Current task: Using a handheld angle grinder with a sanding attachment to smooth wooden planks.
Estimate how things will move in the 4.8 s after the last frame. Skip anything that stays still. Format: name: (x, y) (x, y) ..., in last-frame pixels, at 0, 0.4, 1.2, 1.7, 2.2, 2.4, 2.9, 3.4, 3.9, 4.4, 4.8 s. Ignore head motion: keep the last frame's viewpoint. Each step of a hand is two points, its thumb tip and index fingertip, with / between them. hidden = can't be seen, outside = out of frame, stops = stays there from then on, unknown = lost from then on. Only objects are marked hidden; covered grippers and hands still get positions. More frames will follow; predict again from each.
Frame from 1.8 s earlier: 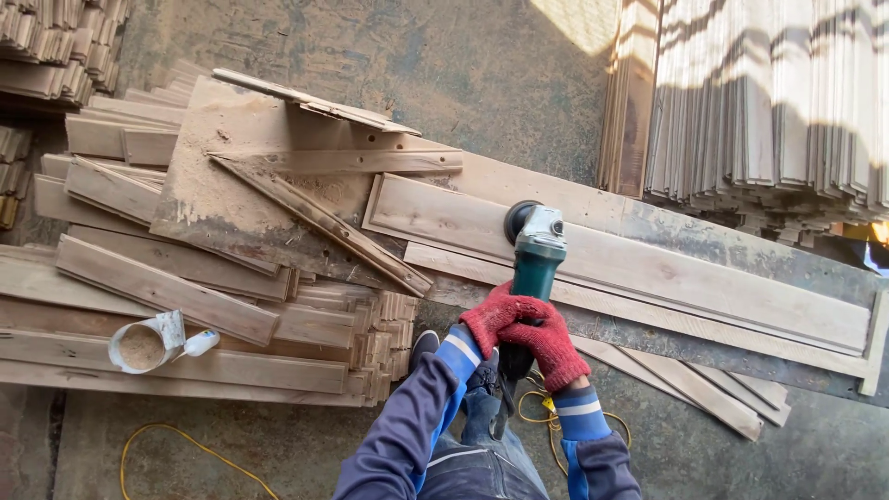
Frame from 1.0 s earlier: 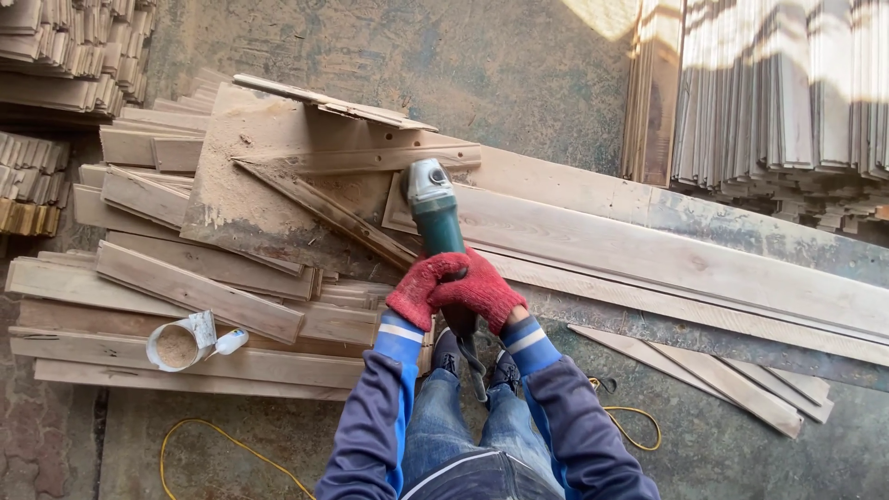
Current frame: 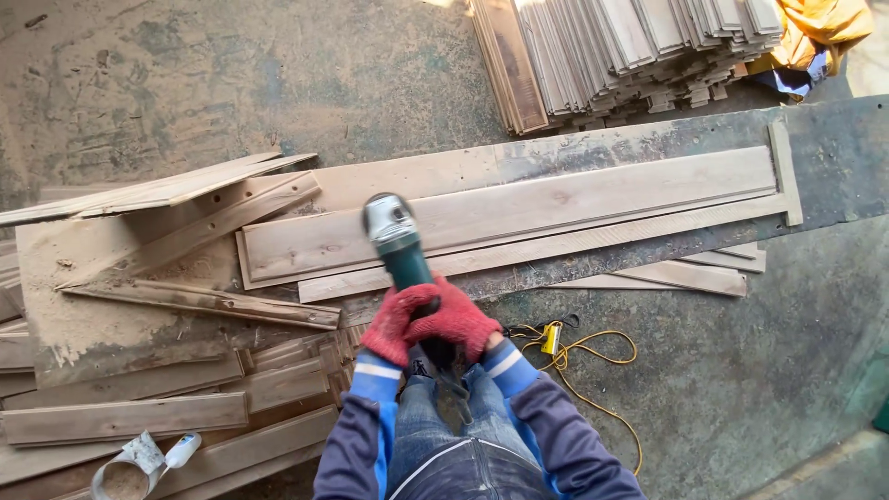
teal and silver angle grinder: (404, 260) (540, 247) (353, 277) (282, 295) (334, 283) (303, 293) (453, 263) (557, 248) (536, 250) (562, 253) (530, 253)
left hand: (433, 287)/(429, 276) (557, 283)/(548, 266) (393, 295)/(384, 279) (326, 318)/(330, 302) (358, 342)/(380, 293) (344, 313)/(349, 307) (473, 295)/(469, 282) (566, 278)/(557, 265) (556, 275)/(542, 260) (584, 285)/(569, 268) (556, 282)/(537, 268)
right hand: (391, 340)/(393, 292) (510, 319)/(516, 294) (335, 377)/(336, 350) (273, 392)/(286, 343) (314, 382)/(314, 355) (298, 391)/(301, 336) (443, 341)/(445, 300) (544, 315)/(545, 285) (534, 318)/(533, 281) (541, 321)/(547, 296) (515, 325)/(521, 300)

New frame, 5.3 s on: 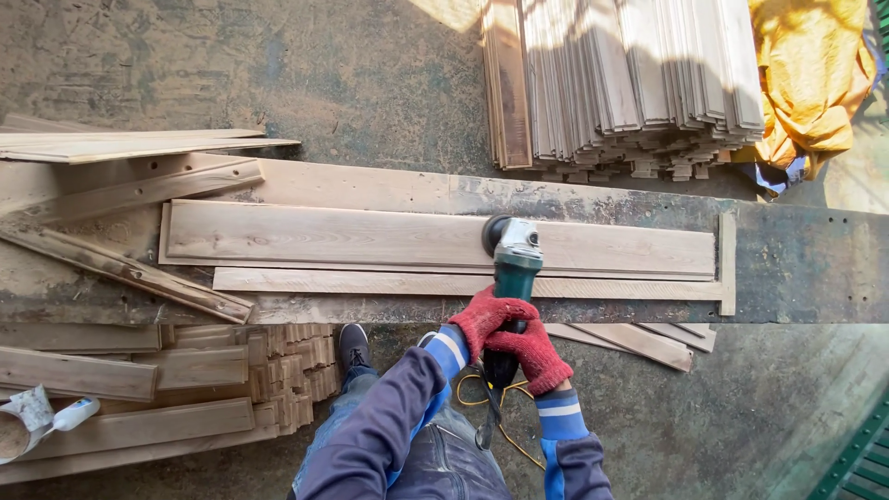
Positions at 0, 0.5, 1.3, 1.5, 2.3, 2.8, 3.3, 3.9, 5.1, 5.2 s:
teal and silver angle grinder: (515, 276) (498, 279) (492, 274) (527, 273) (520, 276) (481, 265) (471, 266) (338, 253) (475, 274) (470, 274)
left hand: (534, 312)/(521, 292) (534, 316)/(513, 300) (514, 309)/(503, 290) (547, 309)/(530, 288) (534, 300)/(524, 291) (504, 297)/(492, 282) (494, 294)/(481, 282) (379, 276)/(372, 266) (491, 308)/(489, 291) (494, 306)/(483, 290)
right hand: (479, 344)/(491, 321) (469, 347)/(480, 321) (464, 350)/(472, 325) (491, 342)/(502, 321) (489, 346)/(499, 320) (462, 345)/(469, 319) (446, 342)/(454, 316) (311, 339)/(316, 311) (448, 347)/(458, 323) (442, 349)/(453, 322)

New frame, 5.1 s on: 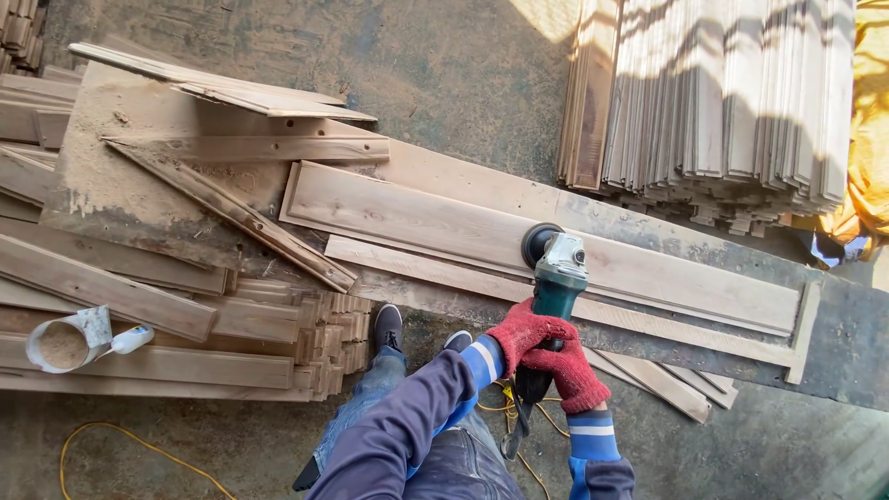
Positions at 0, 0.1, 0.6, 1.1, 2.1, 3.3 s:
teal and silver angle grinder: (554, 294) (549, 293) (454, 269) (343, 215) (447, 264) (354, 246)
left hand: (566, 330)/(559, 312) (570, 329)/(553, 309) (487, 296)/(471, 278) (379, 240)/(375, 232) (484, 296)/(471, 278) (379, 280)/(385, 270)
right hand: (520, 361)/(530, 339) (514, 361)/(525, 337) (424, 350)/(434, 323) (320, 299)/(326, 271) (408, 341)/(418, 319) (350, 325)/(346, 278)

